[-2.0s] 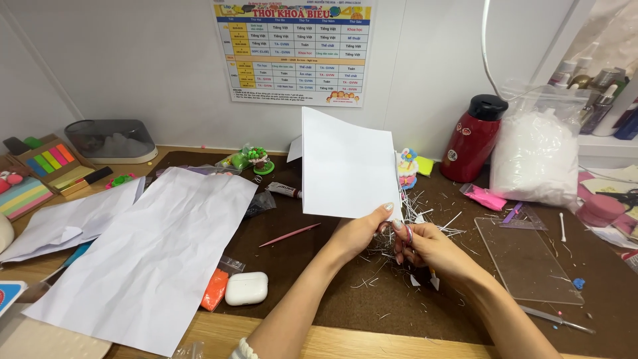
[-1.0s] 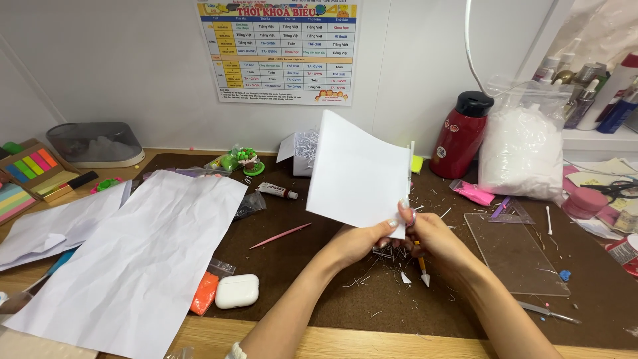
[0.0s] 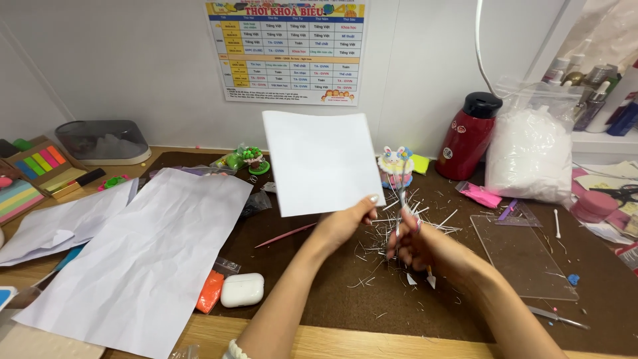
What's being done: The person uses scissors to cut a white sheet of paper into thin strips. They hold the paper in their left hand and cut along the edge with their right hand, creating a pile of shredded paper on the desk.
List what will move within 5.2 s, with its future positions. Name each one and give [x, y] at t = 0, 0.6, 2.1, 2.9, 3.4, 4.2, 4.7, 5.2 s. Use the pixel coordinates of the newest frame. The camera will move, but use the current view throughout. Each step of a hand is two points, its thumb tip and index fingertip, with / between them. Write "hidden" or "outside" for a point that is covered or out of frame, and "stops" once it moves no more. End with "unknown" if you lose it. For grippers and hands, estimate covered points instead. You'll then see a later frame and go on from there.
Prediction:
folded white paper sheet: [323, 162] [315, 158] [331, 164] [337, 169] [349, 174] [362, 181] [366, 185] [306, 160]
purple-handled scissors: [404, 204] [384, 222] [392, 218] [395, 211] [404, 208] [413, 201] [419, 199] [384, 220]
left hand: [374, 197]/[379, 215] [367, 193]/[375, 208] [380, 202]/[375, 221] [386, 210]/[383, 225] [399, 216]/[399, 238] [408, 229]/[400, 241] [407, 238]/[401, 245] [362, 188]/[371, 206]
right hand: [401, 206]/[389, 246] [383, 233]/[383, 266] [387, 221]/[386, 256] [393, 214]/[390, 250] [394, 208]/[390, 246] [401, 203]/[400, 236] [408, 203]/[411, 230] [384, 228]/[382, 264]

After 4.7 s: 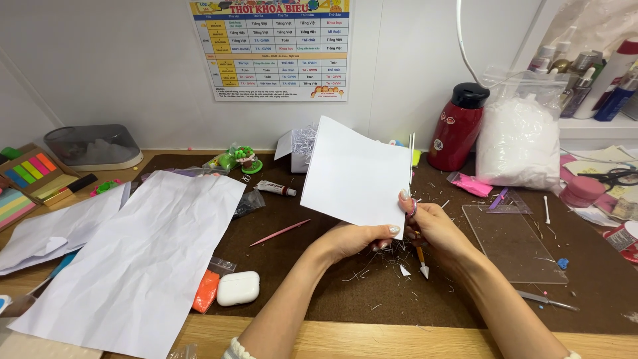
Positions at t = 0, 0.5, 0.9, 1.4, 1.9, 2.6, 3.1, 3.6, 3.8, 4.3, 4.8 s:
folded white paper sheet: [358, 179] [298, 157] [301, 158] [301, 159] [301, 158] [322, 161] [333, 166] [341, 170] [341, 171] [348, 175] [354, 175]
purple-handled scissors: [411, 191] [376, 213] [376, 215] [375, 216] [376, 219] [382, 210] [392, 207] [397, 202] [398, 201] [401, 197] [407, 189]
left hand: [400, 230]/[394, 237] [354, 182]/[364, 200] [356, 183]/[364, 199] [357, 185]/[365, 201] [360, 187]/[366, 203] [382, 188]/[383, 207] [388, 199]/[399, 220] [401, 207]/[405, 226] [405, 205]/[409, 222] [410, 212]/[408, 222] [409, 213]/[408, 226]
right hand: [400, 196]/[404, 223] [377, 221]/[376, 257] [372, 229]/[380, 256] [372, 229]/[380, 255] [368, 232]/[378, 259] [374, 221]/[378, 249] [384, 207]/[385, 242] [387, 202]/[386, 233] [386, 203]/[388, 233] [389, 201]/[394, 225] [394, 195]/[401, 219]

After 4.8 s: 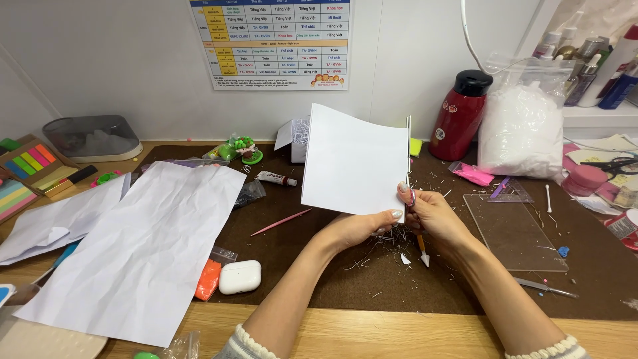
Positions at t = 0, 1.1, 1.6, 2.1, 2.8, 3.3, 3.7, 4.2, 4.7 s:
folded white paper sheet: [356, 165] [300, 147] [300, 147] [309, 147] [320, 150] [334, 144] [336, 145] [344, 149] [354, 152]
purple-handled scissors: [409, 178] [377, 207] [377, 207] [380, 203] [384, 201] [389, 198] [390, 197] [397, 189] [404, 184]
left hand: [411, 202]/[409, 215] [363, 172]/[369, 192] [360, 172]/[364, 192] [365, 174]/[369, 195] [378, 181]/[379, 199] [375, 170]/[374, 201] [378, 173]/[377, 201] [388, 174]/[389, 198] [401, 181]/[401, 209]
right hand: [396, 184]/[402, 209] [375, 219]/[380, 245] [374, 219]/[380, 244] [375, 217]/[382, 244] [378, 209]/[384, 236] [379, 203]/[381, 230] [380, 201]/[382, 228] [387, 191]/[385, 223] [395, 185]/[391, 218]

